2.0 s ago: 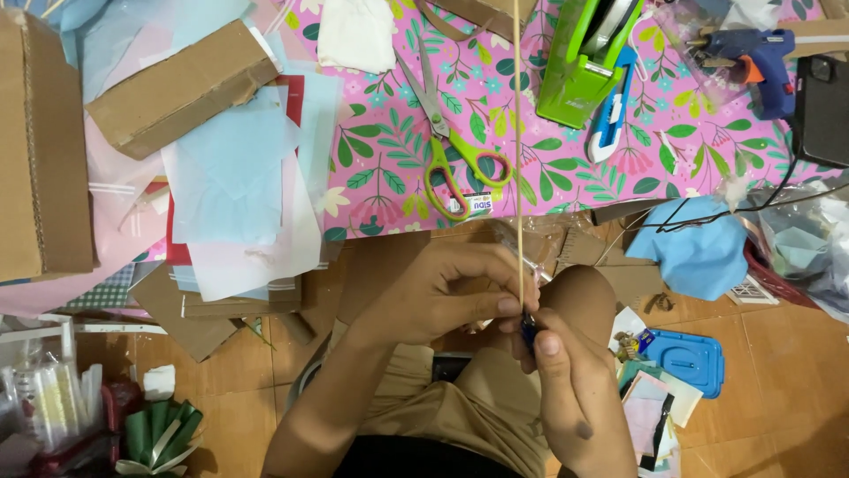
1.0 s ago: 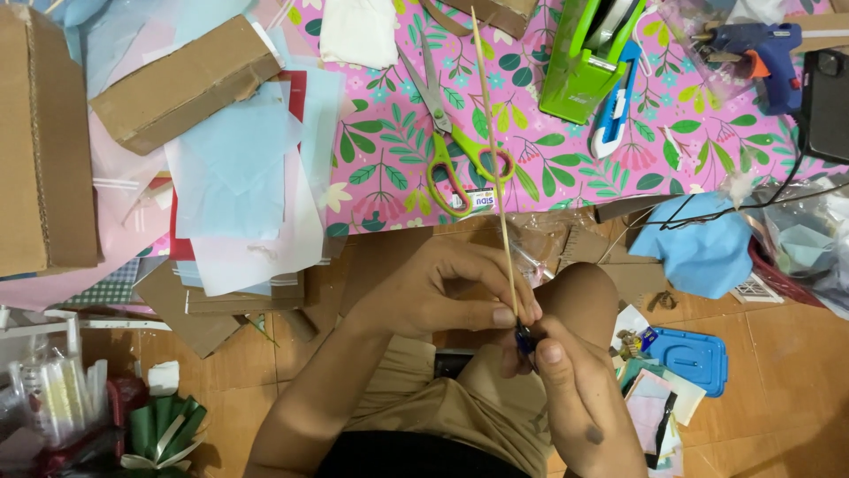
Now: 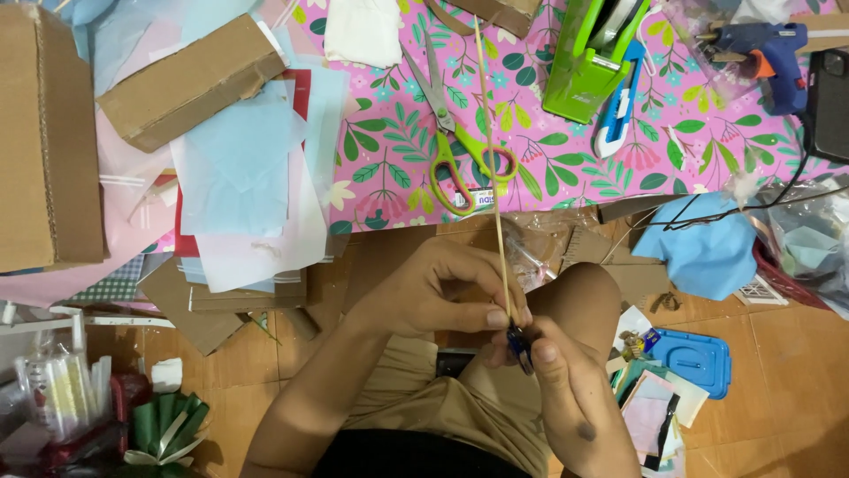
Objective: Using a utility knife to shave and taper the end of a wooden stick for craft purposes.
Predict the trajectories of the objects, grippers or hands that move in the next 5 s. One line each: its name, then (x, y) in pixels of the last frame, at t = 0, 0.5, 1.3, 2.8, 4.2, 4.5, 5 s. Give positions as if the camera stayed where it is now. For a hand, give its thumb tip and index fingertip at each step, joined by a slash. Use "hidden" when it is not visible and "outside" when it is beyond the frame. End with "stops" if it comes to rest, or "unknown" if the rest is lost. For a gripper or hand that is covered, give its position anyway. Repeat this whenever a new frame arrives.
long wooden skewer: (494, 175) (506, 168) (496, 166) (510, 189) (476, 187) (477, 187) (468, 196)
blue-handled cutting pliers: (519, 347) (524, 348) (521, 342) (511, 360) (500, 355) (501, 355) (486, 354)
left hand: (508, 320)/(513, 319) (513, 321)/(520, 318) (516, 321)/(514, 316) (502, 349)/(501, 337) (485, 327)/(489, 332) (483, 330)/(487, 332) (480, 322)/(481, 328)
right hand: (545, 337)/(495, 357) (551, 340)/(498, 348) (546, 341)/(503, 331) (541, 350)/(485, 363) (530, 338)/(484, 360) (531, 339)/(481, 352) (496, 345)/(473, 359)

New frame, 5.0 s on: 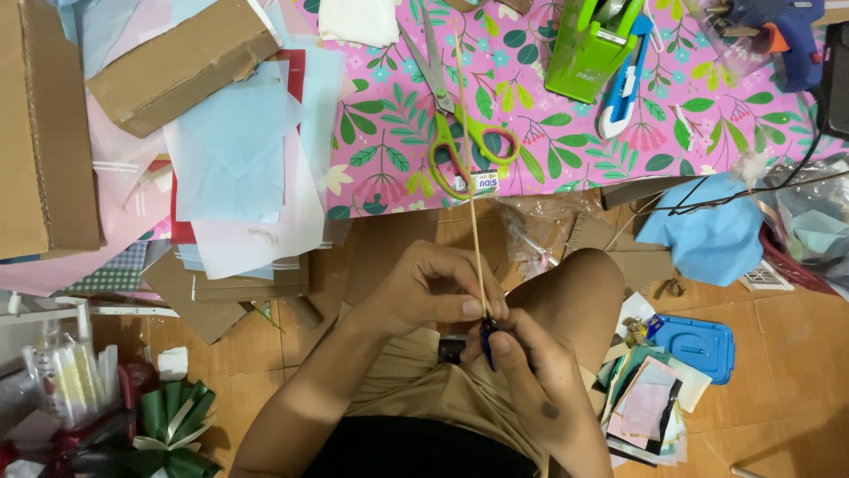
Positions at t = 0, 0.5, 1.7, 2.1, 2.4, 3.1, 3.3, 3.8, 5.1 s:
long wooden skewer: (470, 179) (475, 176) (486, 165) (489, 172) (492, 199) outside outside outside outside
blue-handled cutting pliers: (488, 340) (487, 333) (495, 332) (504, 329) (525, 341) outside outside outside outside
left hand: (482, 308)/(483, 314) (482, 303)/(479, 309) (493, 301)/(494, 305) (502, 287)/(502, 301) (535, 303)/(527, 311) outside outside outside outside
right hand: (498, 332)/(476, 346) (500, 328)/(477, 343) (509, 318)/(486, 351) (515, 319)/(497, 354) (540, 329)/(524, 371) outside outside outside outside

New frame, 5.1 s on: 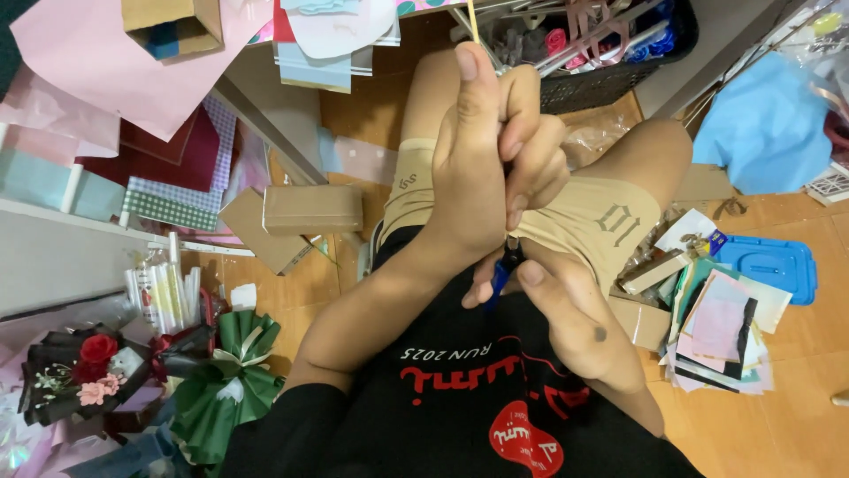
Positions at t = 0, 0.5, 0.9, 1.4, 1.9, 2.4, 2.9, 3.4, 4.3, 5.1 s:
long wooden skewer: (486, 86) (471, 90) (465, 83) (471, 86) (476, 85) (472, 86) stops
blue-handled cutting pliers: (505, 268) (501, 281) (498, 283) (498, 284) (500, 284) (497, 286) (497, 287) (500, 286) (493, 292) (493, 292)
left hand: (466, 52)/(511, 152) (449, 61)/(497, 157) (446, 67)/(495, 165) (453, 64)/(498, 162) (456, 62)/(498, 165) (452, 62)/(492, 166) (447, 62)/(491, 167) (440, 65)/(487, 165) (439, 61)/(484, 167) (445, 59)/(487, 168)
right hand: (524, 256)/(483, 298) (517, 266)/(476, 300) (516, 270)/(475, 303) (515, 268)/(473, 303) (517, 266)/(477, 306) (514, 265)/(479, 309) (512, 267)/(479, 309) (518, 269)/(480, 310) (515, 277)/(469, 310) (512, 275)/(471, 312)

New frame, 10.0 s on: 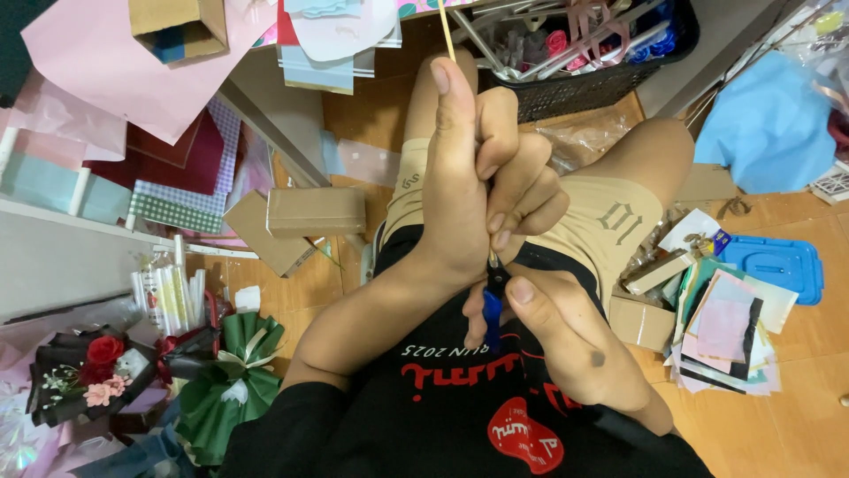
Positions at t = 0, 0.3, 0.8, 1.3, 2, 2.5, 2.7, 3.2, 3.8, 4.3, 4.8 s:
long wooden skewer: (460, 86) (463, 87) (463, 87) (465, 85) (386, 153) (549, 123) (556, 120) (583, 74) (434, 127) (535, 79) (546, 83)
blue-handled cutting pliers: (494, 295) (493, 295) (497, 292) (499, 291) (561, 246) (669, 210) (682, 204) (706, 198) (608, 212) (572, 218) (573, 220)
left hand: (440, 67)/(485, 171) (440, 68)/(485, 173) (443, 62)/(488, 167) (443, 63)/(490, 167) (444, 200)/(497, 227) (622, 190)/(643, 177) (626, 179)/(615, 177) (585, 196)/(589, 202) (548, 165)/(546, 174) (554, 166)/(564, 162) (561, 174)/(570, 168)
right hand: (513, 277)/(466, 318) (512, 277)/(469, 318) (517, 274)/(475, 313) (518, 272)/(479, 312) (516, 247)/(515, 244) (629, 192)/(638, 198) (638, 189)/(637, 193) (668, 175)/(650, 176) (584, 202)/(562, 204) (565, 215)/(546, 232) (563, 213)/(544, 227)

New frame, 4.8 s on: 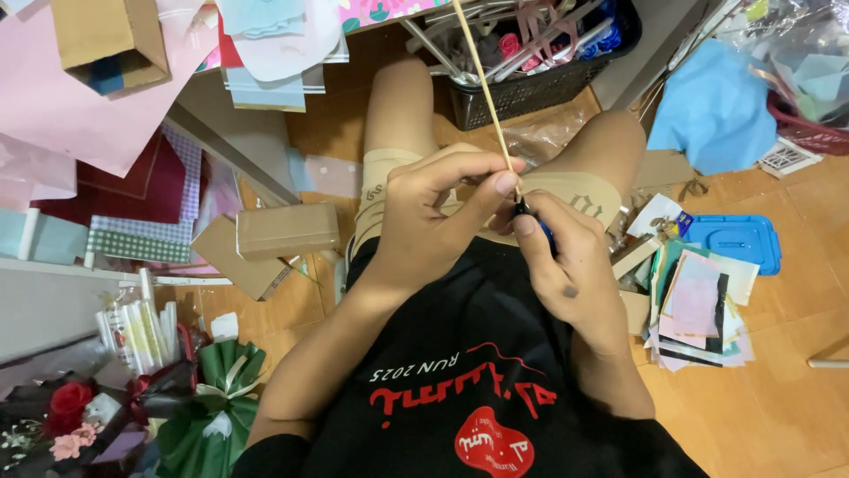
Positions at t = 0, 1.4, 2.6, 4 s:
long wooden skewer: (486, 90) (515, 93) stops
blue-handled cutting pliers: (531, 220) (527, 227) (517, 233) (518, 232)
left hand: (509, 177)/(519, 170) (521, 188)/(531, 179) (513, 188)/(523, 186) (520, 189)/(530, 191)
right hand: (519, 214)/(505, 230) (528, 221)/(513, 247) (527, 209)/(511, 262) (537, 216)/(501, 255)

